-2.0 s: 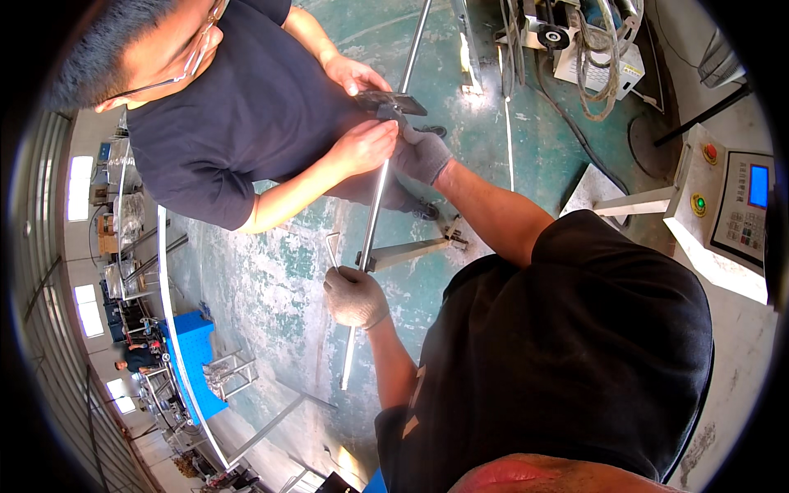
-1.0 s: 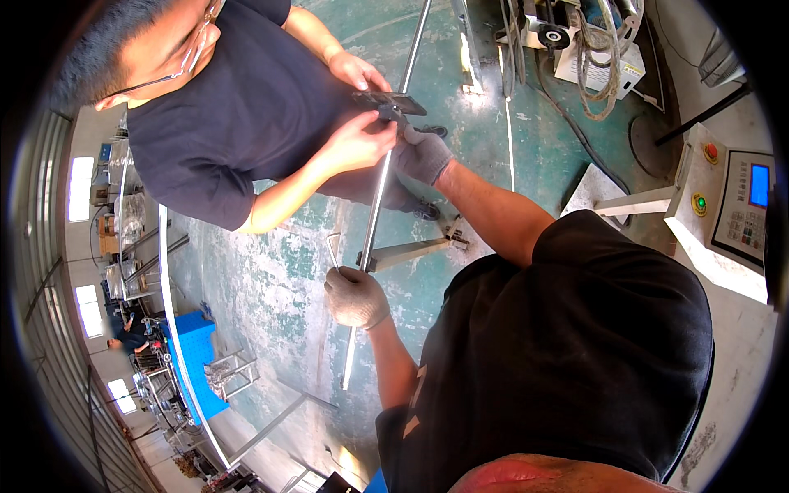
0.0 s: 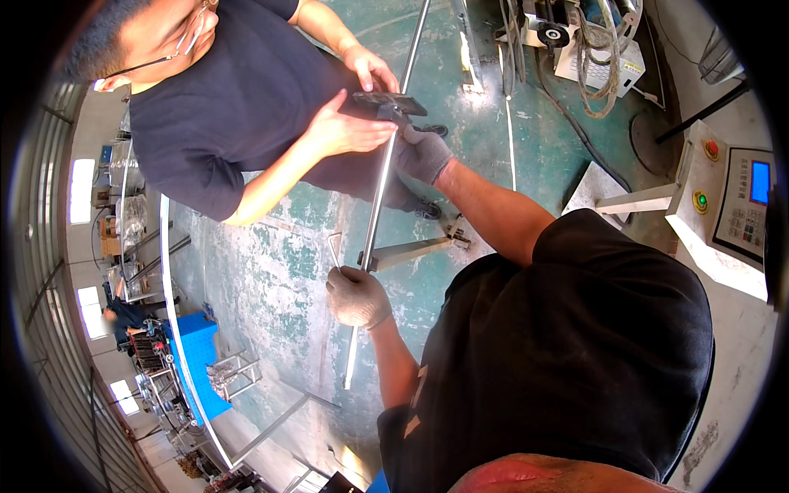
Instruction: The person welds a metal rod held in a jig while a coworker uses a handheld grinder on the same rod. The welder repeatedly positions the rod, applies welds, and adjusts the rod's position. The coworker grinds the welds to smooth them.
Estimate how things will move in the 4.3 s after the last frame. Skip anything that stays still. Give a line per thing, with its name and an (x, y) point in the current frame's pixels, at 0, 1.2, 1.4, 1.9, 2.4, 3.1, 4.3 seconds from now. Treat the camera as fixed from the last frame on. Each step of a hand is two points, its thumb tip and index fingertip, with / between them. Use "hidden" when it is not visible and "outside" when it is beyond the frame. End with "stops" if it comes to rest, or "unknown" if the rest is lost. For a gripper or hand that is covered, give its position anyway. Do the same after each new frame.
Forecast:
right hand: (407, 123)/(392, 120) (404, 129)/(397, 133) (405, 133)/(398, 137) (425, 155)/(423, 159) (434, 144)/(441, 130) (420, 121)/(429, 88) (403, 118)/(391, 99)

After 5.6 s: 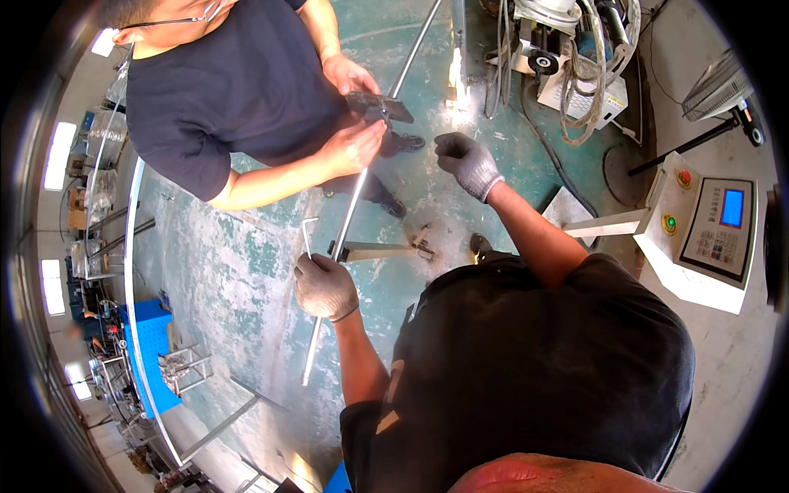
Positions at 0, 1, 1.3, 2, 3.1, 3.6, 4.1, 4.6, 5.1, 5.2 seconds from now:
silver L-shaped hex key: (307, 239) (377, 237) (402, 236) (440, 195) (434, 208) stops
left hand: (313, 257)/(308, 257) (360, 254)/(363, 257) (407, 247)/(411, 251) (325, 242)/(323, 241) (325, 235)/(330, 246) stops
right hand: (441, 160)/(438, 143) (418, 205)/(410, 195) (406, 217)/(389, 208) (438, 174)/(432, 180) (431, 185)/(427, 188) (428, 186)/(426, 191) stops

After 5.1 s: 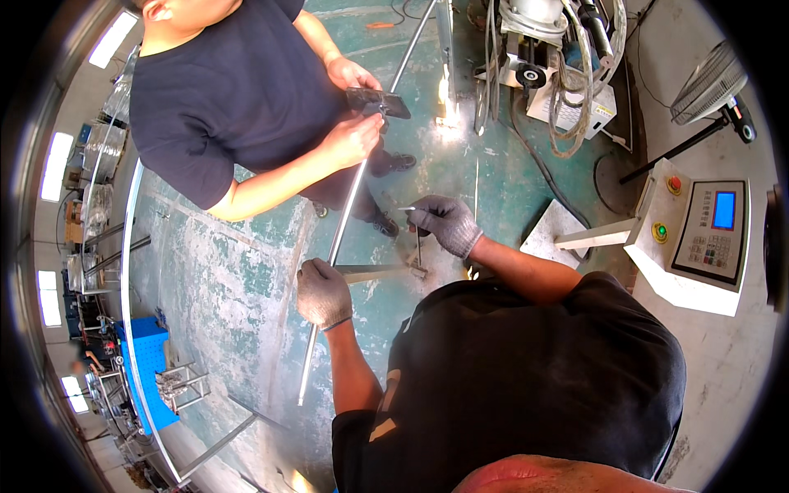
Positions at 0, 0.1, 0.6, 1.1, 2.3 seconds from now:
silver L-shaped hex key: (418, 234) (418, 234) (422, 227) (428, 219) (425, 221)
right hand: (412, 213)/(411, 217) (412, 213)/(411, 217) (415, 209)/(415, 208) (422, 205)/(419, 197) (415, 210)/(414, 204)

